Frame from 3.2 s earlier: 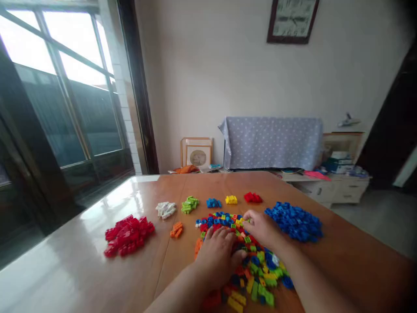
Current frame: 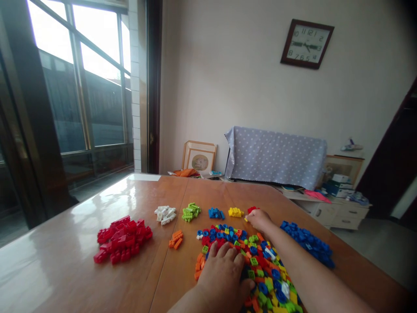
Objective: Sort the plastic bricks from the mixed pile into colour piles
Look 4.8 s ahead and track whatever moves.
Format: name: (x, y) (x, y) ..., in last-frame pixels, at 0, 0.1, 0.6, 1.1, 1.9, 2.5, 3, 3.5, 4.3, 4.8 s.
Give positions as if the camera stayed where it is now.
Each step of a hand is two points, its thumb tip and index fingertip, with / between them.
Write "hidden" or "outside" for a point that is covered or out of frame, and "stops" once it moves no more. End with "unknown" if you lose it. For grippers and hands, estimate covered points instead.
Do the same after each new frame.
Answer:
left hand: (258, 286)/(249, 259) (259, 285)/(249, 259) (259, 285)/(250, 259) (258, 285)/(249, 259) (259, 286)/(250, 259) (258, 285)/(250, 264) (252, 283)/(247, 281) (253, 277)/(247, 276) (201, 232)/(204, 230) (174, 231)/(174, 230)
right hand: (246, 217)/(251, 221) (247, 215)/(250, 219) (245, 211)/(245, 212) (247, 211)/(247, 209) (246, 211)/(246, 208) (255, 217)/(252, 215) (262, 234)/(265, 239) (261, 232)/(262, 238) (238, 247)/(234, 246) (242, 245)/(241, 250)

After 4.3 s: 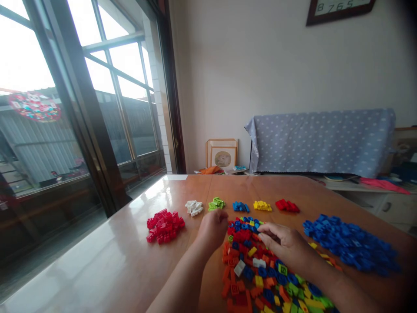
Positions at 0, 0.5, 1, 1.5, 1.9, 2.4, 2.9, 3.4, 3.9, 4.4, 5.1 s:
left hand: (224, 222)/(228, 221) (202, 221)/(202, 220) (201, 222)/(202, 225) (201, 225)/(203, 220) (198, 221)/(200, 224) (201, 218)/(203, 220) (237, 237)/(240, 231) (239, 250)/(244, 240) (247, 252)/(259, 250) (251, 253)/(255, 253) (247, 233)/(250, 227)
right hand: (261, 237)/(257, 236) (266, 235)/(265, 239) (271, 231)/(268, 233) (273, 228)/(270, 232) (274, 228)/(271, 231) (285, 222)/(284, 228) (290, 272)/(285, 259) (270, 251)/(273, 245) (268, 238)/(266, 241) (262, 248)/(257, 249) (268, 226)/(270, 231)

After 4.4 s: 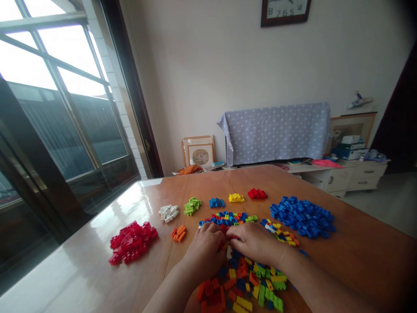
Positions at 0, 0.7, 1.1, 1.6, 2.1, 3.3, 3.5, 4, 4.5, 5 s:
small yellow brick: hidden (236, 216) (243, 195) (241, 196) hidden hidden hidden hidden hidden hidden
left hand: (224, 248)/(228, 247) (218, 229)/(221, 223) (209, 223)/(211, 219) (207, 223)/(209, 221) (202, 224)/(206, 221) (217, 244)/(222, 245) (222, 251)/(226, 251) (228, 256)/(232, 251) (231, 253)/(233, 252) (201, 231)/(204, 228)
right hand: (234, 240)/(230, 243) (239, 217)/(241, 222) (245, 196)/(250, 200) (240, 197)/(245, 199) (241, 204)/(244, 210) (249, 225)/(248, 229) (247, 222)/(249, 227) (243, 224)/(246, 229) stops

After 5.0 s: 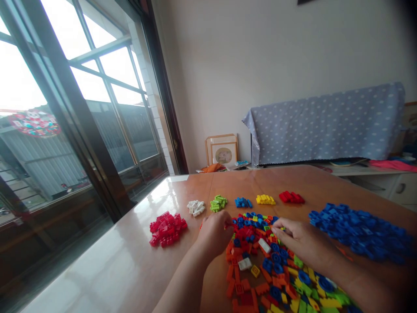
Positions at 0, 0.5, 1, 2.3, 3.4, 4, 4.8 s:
small red brick: hidden hidden hidden hidden (262, 229) (270, 217) (296, 192)
left hand: (229, 229)/(232, 227) (200, 218)/(202, 220) (205, 218)/(209, 217) (241, 236)/(247, 236) (256, 232)/(256, 226) (259, 236)/(261, 225) (253, 231)/(255, 234)
right hand: (274, 230)/(277, 236) (275, 229)/(277, 236) (277, 229)/(279, 236) (272, 238)/(270, 243) (267, 231)/(263, 231) (270, 219)/(270, 220) (297, 193)/(299, 198)

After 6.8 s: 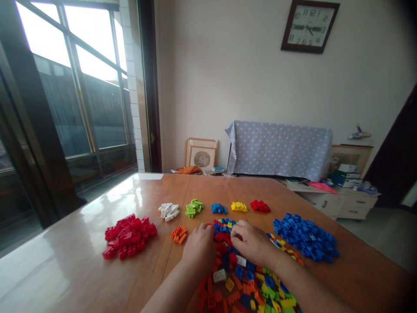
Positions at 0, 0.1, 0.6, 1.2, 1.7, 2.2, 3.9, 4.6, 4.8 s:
left hand: (211, 240)/(213, 240) (210, 240)/(213, 239) (211, 241)/(218, 228) (209, 230)/(212, 222) (218, 238)/(221, 240) (218, 242)/(223, 245) (225, 234)/(228, 231) (222, 232)/(224, 232) (222, 233)/(223, 233)
right hand: (236, 239)/(234, 242) (235, 239)/(231, 242) (233, 235)/(234, 241) (232, 240)/(232, 243) (235, 242)/(233, 243) (235, 241)/(232, 245) (244, 229)/(241, 230) unknown

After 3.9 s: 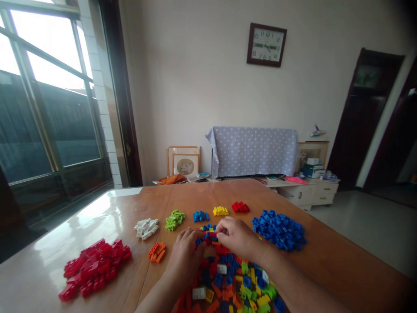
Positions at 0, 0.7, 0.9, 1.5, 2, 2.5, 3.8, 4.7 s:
left hand: (204, 243)/(207, 240) (201, 242)/(204, 241) (201, 242)/(203, 242) (201, 242)/(204, 241) (202, 243)/(203, 241) (203, 243)/(204, 241) (199, 246)/(198, 241) (198, 245)/(196, 240)

